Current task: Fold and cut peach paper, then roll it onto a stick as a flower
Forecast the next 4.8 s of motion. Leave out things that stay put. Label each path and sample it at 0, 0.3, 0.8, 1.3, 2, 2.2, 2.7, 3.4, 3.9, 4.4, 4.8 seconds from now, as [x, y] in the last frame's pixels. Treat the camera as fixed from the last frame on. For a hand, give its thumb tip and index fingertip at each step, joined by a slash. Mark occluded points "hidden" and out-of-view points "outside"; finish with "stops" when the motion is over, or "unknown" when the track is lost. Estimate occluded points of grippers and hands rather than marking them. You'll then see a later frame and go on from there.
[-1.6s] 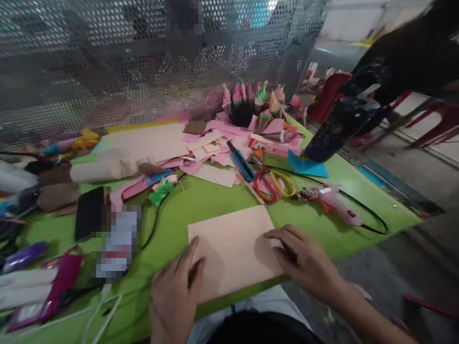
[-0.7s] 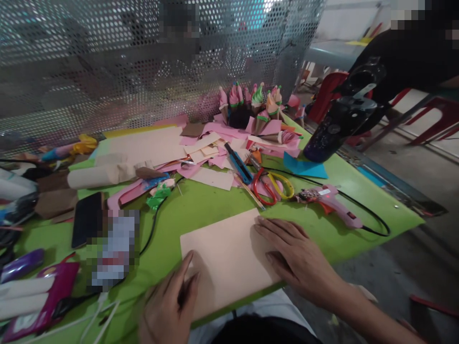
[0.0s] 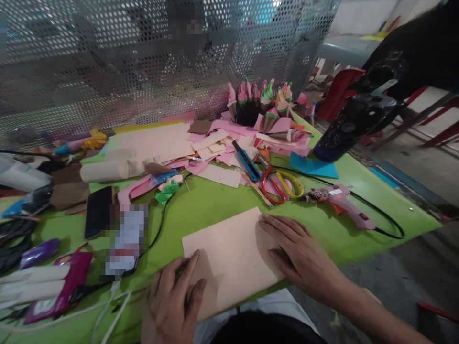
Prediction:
peach paper sheet: [231, 260] [230, 261] [237, 259] [240, 260] [240, 260] [238, 258] [237, 252] [238, 249] [236, 250] [215, 238] [216, 237]
left hand: [199, 281]/[198, 255] [201, 282]/[199, 255] [206, 283]/[205, 254] [214, 286]/[219, 258] [216, 286]/[217, 258] [213, 284]/[217, 256] [228, 287]/[234, 258] [227, 286]/[233, 256] [234, 287]/[233, 254] [215, 274]/[226, 244] [215, 306]/[218, 270]
right hand: [274, 250]/[258, 225] [274, 249]/[259, 224] [275, 252]/[261, 225] [277, 254]/[264, 226] [278, 252]/[260, 228] [277, 250]/[259, 228] [275, 249]/[260, 226] outside/[217, 321] [286, 305]/[277, 275] [264, 285]/[254, 251] [268, 286]/[256, 251]

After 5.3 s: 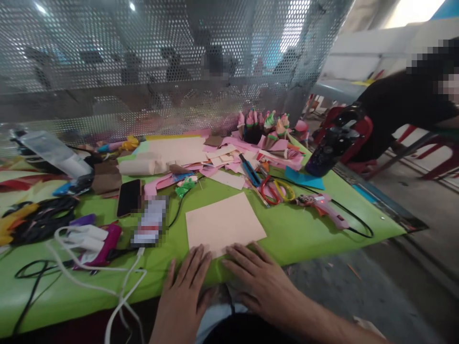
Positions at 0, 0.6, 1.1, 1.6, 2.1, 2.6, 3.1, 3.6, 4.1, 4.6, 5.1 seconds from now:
blue utility knife: [250, 171] [250, 171] [248, 167] [286, 188] [316, 253] [311, 254] [309, 254] [307, 256] [302, 262] [286, 268] [282, 272]
left hand: [205, 283]/[213, 254] [221, 268]/[228, 238] [237, 263]/[240, 236] [241, 253]/[241, 227] [250, 235]/[247, 211] stops
right hand: [238, 301]/[222, 265] [263, 189]/[259, 179] [250, 175]/[249, 169] [289, 185]/[277, 177] [322, 271]/[308, 245] [319, 268]/[301, 244] [318, 265]/[298, 242] [316, 269]/[295, 245] [310, 275]/[289, 251] [295, 279]/[273, 254] [290, 283]/[270, 256]

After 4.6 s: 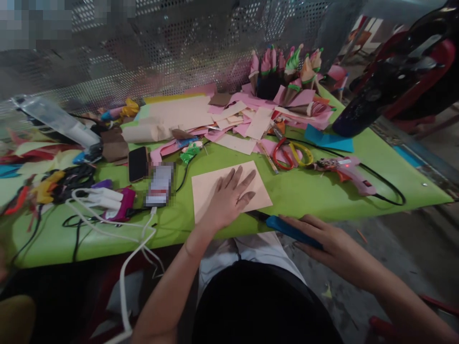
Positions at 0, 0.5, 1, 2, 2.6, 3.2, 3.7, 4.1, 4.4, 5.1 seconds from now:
peach paper sheet: [229, 192] [230, 192] [236, 190] [238, 190] [238, 191] [238, 193] [236, 191] [231, 182] [228, 171] [239, 132]
blue utility knife: [288, 229] [281, 234] [269, 236] [249, 244] [242, 250] [239, 248] [220, 128] [197, 121] stops
left hand: [252, 195]/[254, 174] [241, 205]/[246, 185] [249, 200]/[248, 180] [236, 200]/[236, 180] unknown
right hand: [296, 238]/[276, 216] [291, 241]/[274, 218] [285, 241]/[269, 219] [270, 245]/[255, 225] [262, 252]/[248, 227] [266, 246]/[249, 218] [242, 137]/[242, 123] [240, 123]/[234, 132] [237, 157]/[245, 155] [262, 129]/[249, 122]

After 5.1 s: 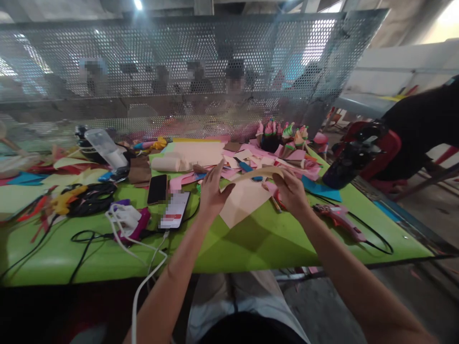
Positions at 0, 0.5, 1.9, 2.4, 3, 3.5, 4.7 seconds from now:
peach paper sheet: [255, 174] [229, 228] [236, 236] [235, 233] [236, 230] [235, 231] [230, 228]
left hand: [232, 183]/[225, 161] [210, 238]/[215, 215] [230, 265]/[243, 246] [230, 247]/[230, 254] [226, 240]/[225, 245] [225, 238]/[224, 243] [236, 247]/[245, 234]
right hand: [273, 175]/[263, 168] [249, 228]/[240, 210] [273, 251]/[259, 249] [268, 239]/[262, 232] [271, 241]/[259, 229] stops

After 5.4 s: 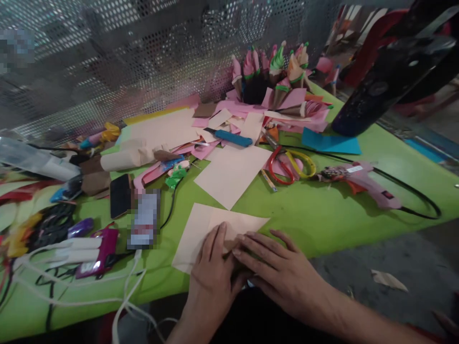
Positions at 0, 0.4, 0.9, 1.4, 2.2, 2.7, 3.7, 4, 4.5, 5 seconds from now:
peach paper sheet: [215, 234] [217, 231] [220, 231] [216, 238] [215, 281] [212, 257] [233, 256] [230, 263] [234, 252] [225, 256]
left hand: [243, 267]/[240, 238] [240, 268]/[243, 238] [218, 286]/[220, 253] [211, 288]/[210, 258] [208, 288]/[221, 273] [190, 269]/[195, 255] [216, 276]/[226, 258] [220, 279]/[225, 261] [232, 277]/[227, 250] [190, 266]/[173, 234]
right hand: [257, 267]/[234, 254] [275, 254]/[255, 234] [277, 256]/[260, 234] [272, 270]/[252, 263] [251, 291]/[232, 291] [237, 262]/[239, 248] [262, 281]/[237, 253] [240, 261]/[217, 241] [227, 237]/[213, 221] [197, 237]/[217, 226]

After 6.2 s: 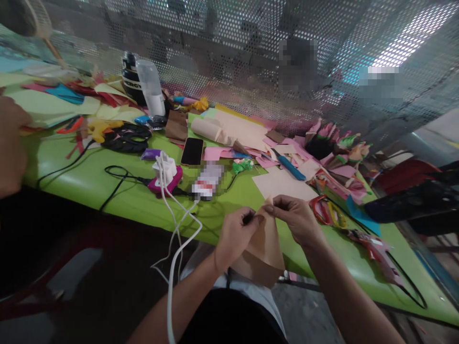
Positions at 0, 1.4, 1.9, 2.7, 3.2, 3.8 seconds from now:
peach paper sheet: [263, 248] [260, 249] [262, 247] [259, 241] [258, 238] [259, 231]
left hand: [261, 216]/[253, 228] [260, 218]/[252, 231] [259, 217]/[249, 229] [253, 217]/[244, 228] [253, 213]/[243, 225] [251, 206]/[243, 217]
right hand: [263, 208]/[268, 212] [266, 200]/[265, 203] [261, 203]/[265, 208] [260, 201]/[271, 211] [261, 206]/[267, 212] [265, 214]/[269, 216]

